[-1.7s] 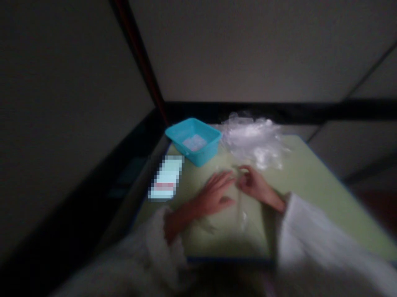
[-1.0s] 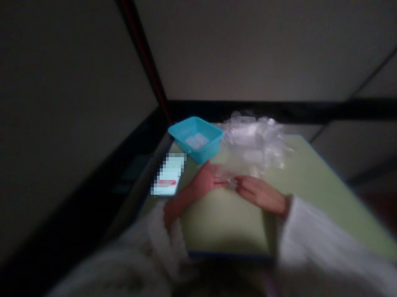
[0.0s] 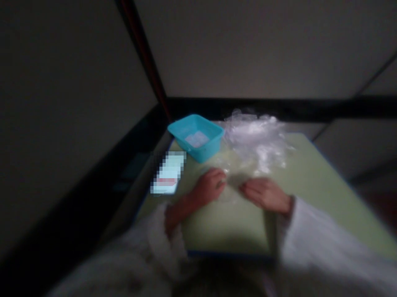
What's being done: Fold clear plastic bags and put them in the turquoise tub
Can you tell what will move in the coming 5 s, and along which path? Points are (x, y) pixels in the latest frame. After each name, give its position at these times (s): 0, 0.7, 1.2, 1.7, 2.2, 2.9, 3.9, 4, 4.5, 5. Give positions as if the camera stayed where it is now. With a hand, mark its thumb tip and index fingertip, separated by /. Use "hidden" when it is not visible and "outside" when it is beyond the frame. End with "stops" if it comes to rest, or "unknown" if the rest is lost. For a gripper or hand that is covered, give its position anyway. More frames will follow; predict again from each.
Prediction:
clear plastic bag: (231, 181) (237, 194) (233, 189) (236, 190) (235, 187) (239, 183) (243, 199) (242, 198) (245, 201) (242, 205)
left hand: (222, 184)/(228, 180) (226, 225)/(239, 193) (212, 187)/(216, 179) (219, 205)/(223, 204) (216, 199)/(219, 202) (214, 200)/(216, 202) (228, 201)/(224, 206) (231, 200)/(233, 198) (232, 227)/(243, 191) (225, 198)/(233, 186)
right hand: (244, 193)/(243, 195) (244, 193)/(236, 178) (248, 204)/(237, 178) (247, 217)/(242, 214) (245, 206)/(247, 203) (262, 193)/(261, 198) (271, 223)/(266, 221) (256, 205)/(254, 208) (286, 234)/(257, 194) (248, 194)/(238, 193)

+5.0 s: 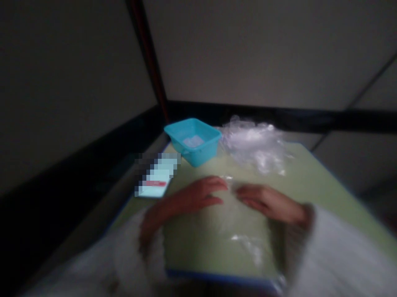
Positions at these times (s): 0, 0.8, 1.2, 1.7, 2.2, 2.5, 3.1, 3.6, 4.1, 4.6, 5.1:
clear plastic bag: (238, 216) (234, 210) (232, 210) (232, 211) (234, 212) (232, 214) (232, 217) (239, 215) (235, 217) (235, 213) (238, 213)
left hand: (219, 207)/(229, 193) (214, 189)/(215, 172) (207, 179)/(212, 173) (206, 183)/(213, 172) (217, 187)/(218, 189) (224, 196)/(227, 187) (229, 214)/(231, 189) (227, 211)/(229, 186) (225, 209)/(230, 188) (221, 210)/(226, 186) (237, 240)/(247, 217)
right hand: (245, 203)/(235, 201) (242, 192)/(240, 177) (243, 188)/(238, 177) (249, 185)/(243, 177) (257, 176)/(253, 167) (242, 198)/(237, 181) (232, 217)/(231, 186) (262, 179)/(255, 169) (234, 212)/(230, 186) (246, 213)/(240, 183) (265, 268)/(269, 269)

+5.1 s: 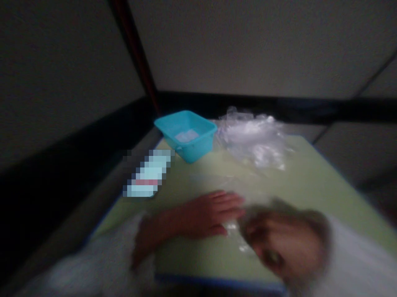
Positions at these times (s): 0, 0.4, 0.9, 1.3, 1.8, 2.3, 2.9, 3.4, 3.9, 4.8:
clear plastic bag: (234, 210) (240, 205) (238, 203) (236, 200) (236, 201) (235, 201) (233, 203) (233, 202) (234, 202) (237, 204)
left hand: (233, 240)/(245, 215) (227, 246)/(241, 210) (227, 223)/(236, 200) (237, 261)/(252, 222) (234, 272)/(255, 233) (234, 270)/(252, 223) (222, 223)/(227, 189) (222, 223)/(227, 189) unknown
right hand: (262, 267)/(266, 269) (260, 216)/(259, 219) (255, 190)/(252, 191) (253, 194)/(252, 197) (241, 198)/(230, 183) (241, 197)/(234, 180) (240, 197)/(234, 179) (240, 197)/(238, 177) (251, 203)/(249, 173) (264, 193)/(259, 177)

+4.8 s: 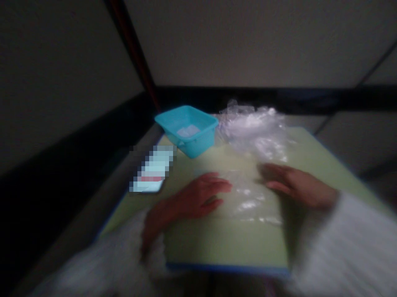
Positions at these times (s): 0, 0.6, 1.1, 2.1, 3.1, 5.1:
clear plastic bag: (241, 196) (239, 198) (234, 206) (230, 216) (229, 212) (229, 211)
left hand: (221, 202)/(229, 191) (228, 214)/(233, 214) (241, 262)/(250, 250) (217, 183)/(221, 175) (211, 183)/(219, 170) (235, 204)/(239, 193)
right hand: (267, 185)/(261, 169) (250, 193)/(241, 178) (244, 221)/(228, 185) (263, 178)/(251, 177) (243, 201)/(234, 176) (250, 201)/(256, 214)

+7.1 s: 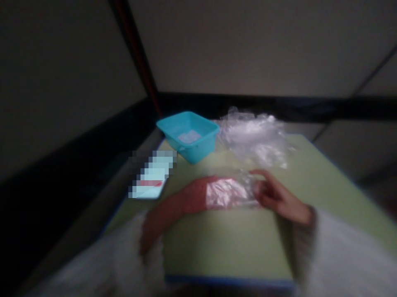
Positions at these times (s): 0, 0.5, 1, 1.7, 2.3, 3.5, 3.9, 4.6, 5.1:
right hand: (256, 199)/(252, 175) (254, 196)/(249, 175) (253, 194)/(245, 189) (255, 192)/(246, 187) (238, 205)/(234, 178) (242, 202)/(244, 173) (245, 203)/(246, 173) (247, 209)/(240, 179) (255, 210)/(263, 217)

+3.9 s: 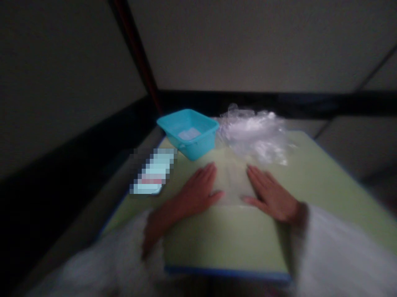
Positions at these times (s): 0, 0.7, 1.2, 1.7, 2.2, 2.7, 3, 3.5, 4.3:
clear plastic bag: (231, 186) (233, 185) (234, 185) (236, 183) (241, 182) (233, 199) (235, 192) (235, 198) (234, 197)
left hand: (222, 194)/(217, 170) (228, 202)/(226, 173) (223, 197)/(224, 195) (224, 210)/(223, 199) (217, 188)/(216, 191) unknown
right hand: (244, 199)/(245, 170) (245, 205)/(238, 176) (253, 206)/(261, 213) (258, 199)/(252, 200) (266, 181)/(264, 185) (252, 182)/(258, 186) (254, 178)/(259, 181) (264, 199)/(271, 198) (255, 221)/(243, 176)

